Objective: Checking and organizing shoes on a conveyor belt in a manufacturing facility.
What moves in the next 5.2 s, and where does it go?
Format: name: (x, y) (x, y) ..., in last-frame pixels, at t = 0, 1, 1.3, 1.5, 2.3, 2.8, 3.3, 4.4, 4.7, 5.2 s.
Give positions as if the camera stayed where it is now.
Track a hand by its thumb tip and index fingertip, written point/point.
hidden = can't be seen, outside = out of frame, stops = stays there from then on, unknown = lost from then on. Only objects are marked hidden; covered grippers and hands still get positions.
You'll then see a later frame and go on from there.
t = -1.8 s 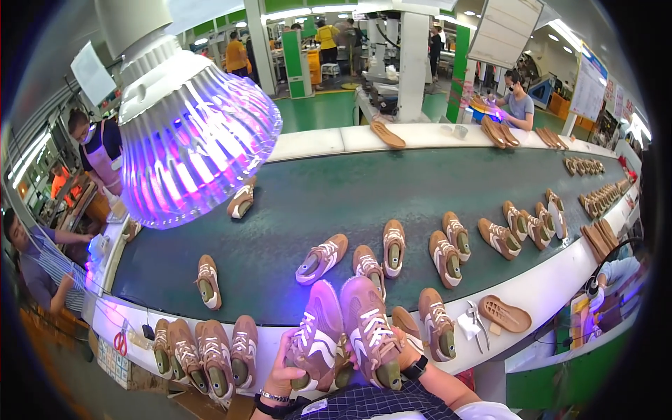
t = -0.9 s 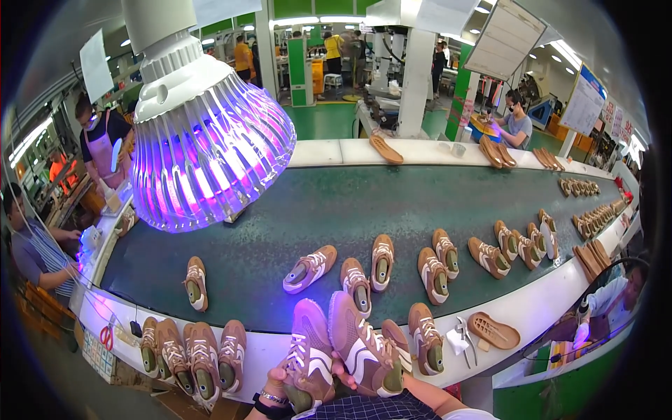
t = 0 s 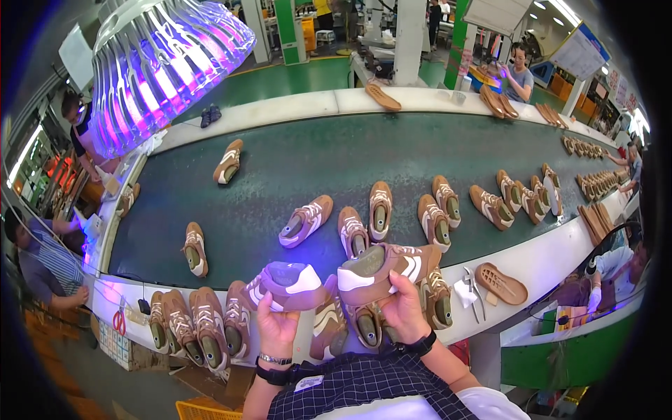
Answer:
brown sneaker with white stripes: (286, 287) (293, 289) (288, 292) (284, 293) (212, 227) stops
brown sneaker with white stripes: (386, 272) (386, 273) (388, 276) (384, 277) (350, 185) (290, 146) (278, 141) stops
brown sneaker with white stripes: (306, 220) (306, 220) (306, 220) (306, 220) (306, 220) (298, 218) (343, 217) (355, 309) (353, 308) (356, 279)
brown sneaker with white stripes: (329, 328) (329, 328) (329, 328) (329, 328) (329, 328) (329, 327) (324, 319) (295, 328) (291, 329) (308, 294)
left hand: (269, 294)/(274, 278) (283, 294)/(284, 282) (283, 297)/(281, 282) (281, 298)/(279, 281) (230, 250)/(231, 249) (345, 339)/(336, 319) (326, 327)/(329, 319) (305, 341)/(322, 337) (300, 338)/(317, 338) (287, 302)/(314, 296)
right hand: (393, 273)/(383, 259) (386, 274)/(377, 265) (386, 279)/(378, 267) (385, 281)/(376, 268) (364, 180)/(345, 181) (276, 232)/(306, 234) (376, 241)/(356, 228) (387, 333)/(360, 310) (387, 332)/(358, 310) (391, 288)/(367, 264)

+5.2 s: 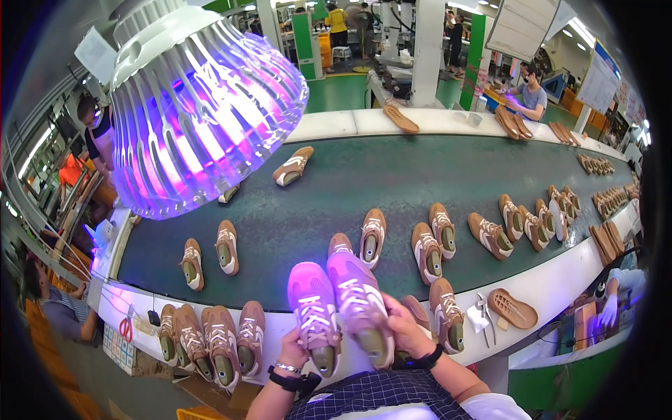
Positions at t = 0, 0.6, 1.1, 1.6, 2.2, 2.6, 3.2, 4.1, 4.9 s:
brown sneaker with white stripes: (360, 307) (366, 313) (392, 292) (394, 298) (397, 296) (397, 302) (451, 321) (466, 327) (437, 323)
brown sneaker with white stripes: (315, 317) (325, 323) (315, 307) (315, 309) (316, 307) (319, 312) (320, 349) stops
brown sneaker with white stripes: (340, 247) (340, 247) (340, 247) (340, 247) (340, 247) (340, 247) (340, 247) (340, 247) (349, 308)
left hand: (295, 323)/(321, 318) (307, 330)/(326, 322) (297, 307)/(305, 293) (300, 310)/(305, 301) (301, 310)/(307, 301) (297, 315)/(305, 305) (384, 352)/(364, 326) (359, 315)/(339, 299) (328, 349)/(335, 309)
right hand: (392, 316)/(372, 292) (382, 316)/(363, 309) (397, 290)/(388, 278) (396, 297)/(390, 290) (397, 297)/(390, 290) (404, 300)/(395, 292) (468, 323)/(444, 316) (479, 336)/(465, 327) (454, 328)/(422, 330)

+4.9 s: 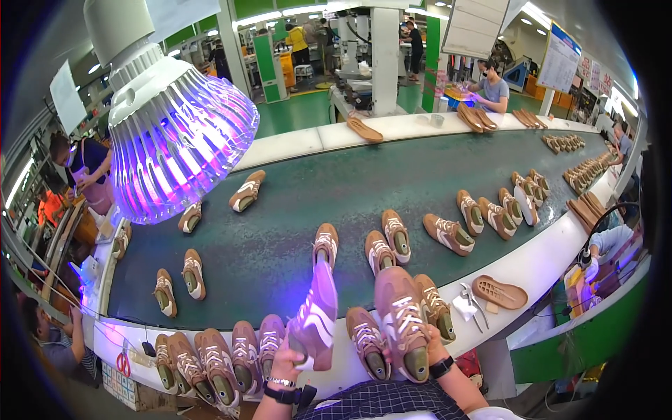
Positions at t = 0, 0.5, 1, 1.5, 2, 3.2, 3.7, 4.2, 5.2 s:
brown sneaker with white stripes: (403, 321) (376, 326) (370, 315) (373, 298) (391, 294) (394, 293) (373, 308) (323, 196) (333, 183)
brown sneaker with white stripes: (271, 344) (271, 344) (271, 344) (271, 344) (271, 344) (271, 344) (271, 344) (271, 344) (328, 338)
brown sneaker with white stripes: (315, 315) (313, 329) (329, 332) (320, 318) (300, 315) (297, 317) (284, 306) (228, 267) (228, 267)
brown sneaker with white stripes: (326, 245) (326, 245) (326, 245) (326, 245) (326, 245) (326, 245) (326, 245) (326, 245) (386, 326)
left hand: (303, 355)/(305, 319) (298, 375)/(287, 332) (342, 363)/(313, 323) (301, 321)/(316, 307) (286, 319)/(288, 306) (295, 321)/(291, 308) (272, 304)/(287, 290) (263, 312)/(259, 308) (318, 370)/(307, 337)
right hand: (423, 324)/(391, 329) (398, 318)/(353, 332) (370, 344)/(361, 326) (387, 297)/(363, 301) (391, 299)/(384, 287) (389, 305)/(387, 291) (392, 308)/(372, 306) (313, 221)/(317, 220) (408, 349)/(391, 329)

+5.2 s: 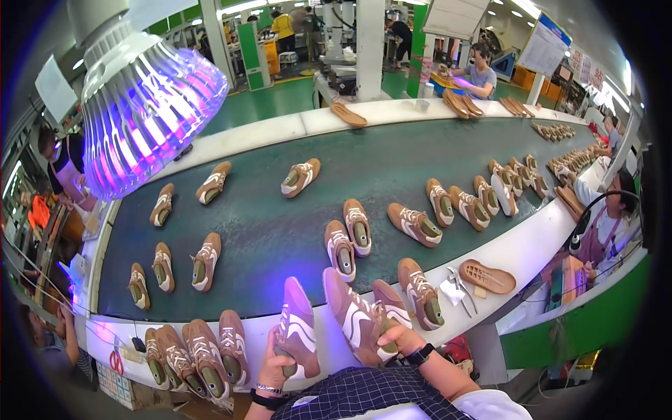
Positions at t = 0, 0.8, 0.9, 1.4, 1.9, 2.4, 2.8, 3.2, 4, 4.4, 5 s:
brown sneaker with white stripes: (297, 329) (292, 333) (290, 332) (297, 298) (299, 318) (298, 317) (282, 305) (281, 306) (281, 304) (275, 307) (279, 339)
brown sneaker with white stripes: (357, 317) (346, 316) (345, 315) (339, 289) (342, 305) (351, 307) (366, 279) (369, 282) (369, 284) (374, 287) (407, 301)
left hand: (292, 360)/(282, 327) (290, 373)/(277, 333) (290, 371)/(276, 334) (311, 336)/(282, 299) (288, 334)/(289, 313) (283, 328)/(292, 312) (270, 313)/(268, 298) (271, 314)/(270, 303) (274, 313)/(272, 302) (275, 315)/(267, 300) (266, 353)/(263, 347)
right hand: (381, 340)/(364, 320) (381, 338)/(348, 313) (379, 336)/(348, 310) (368, 299)/(343, 280) (369, 302)/(341, 296) (367, 303)/(339, 295) (374, 277)/(365, 267) (374, 282)/(367, 274) (375, 285)/(369, 277) (379, 288)/(371, 279) (421, 287)/(402, 291)

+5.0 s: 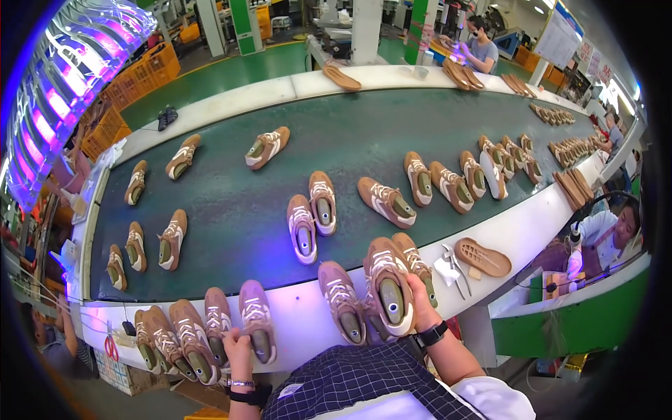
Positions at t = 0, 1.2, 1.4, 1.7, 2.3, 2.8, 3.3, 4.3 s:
brown sneaker with white stripes: (388, 286) (361, 288) (357, 289) (365, 272) (366, 276) (381, 257) (383, 259) (389, 262)
brown sneaker with white stripes: (301, 228) (292, 300) (298, 301) (317, 277) (328, 291) (287, 285) (292, 283) (299, 283)
left hand: (246, 334)/(243, 326) (279, 347)/(276, 307) (281, 348)/(271, 306) (311, 328)/(294, 273) (317, 309)/(316, 277) (278, 293)/(274, 275) (285, 288)/(281, 276) (294, 289)/(291, 273)
right hand: (405, 271)/(384, 274) (384, 276)/(344, 289) (381, 277)/(344, 292) (387, 269)/(351, 267) (381, 266)/(354, 269) (387, 256)/(374, 245) (385, 261)/(376, 250) (396, 263)/(382, 254)

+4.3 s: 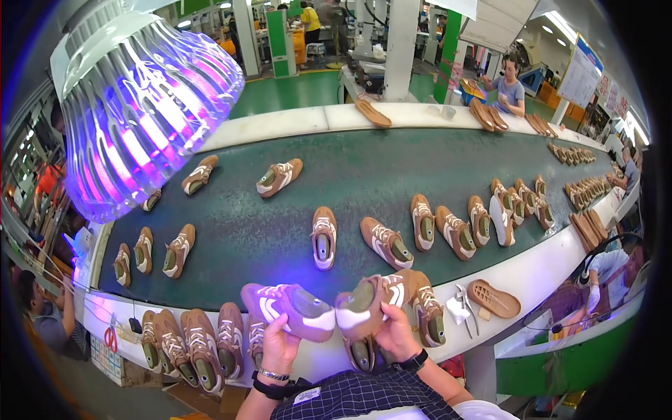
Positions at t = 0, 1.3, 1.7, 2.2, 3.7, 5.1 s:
brown sneaker with white stripes: (257, 341) (275, 338) (327, 317) (307, 326) (306, 309) (312, 308)
brown sneaker with white stripes: (376, 302) (343, 175) stops
brown sneaker with white stripes: (288, 310) (240, 257) stops
brown sneaker with white stripes: (323, 237) (357, 260) (385, 320) (371, 320) (396, 292) (398, 294)
left hand: (283, 314)/(283, 300) (282, 363)/(269, 343) (306, 359)/(310, 319) (300, 368)/(284, 328) (287, 311)/(285, 298) (296, 310)/(292, 299)
right hand: (384, 304)/(372, 293) (381, 283)/(360, 267) (398, 350)/(382, 313) (397, 339)/(374, 303) (409, 284)/(400, 275) (413, 287)/(402, 281)

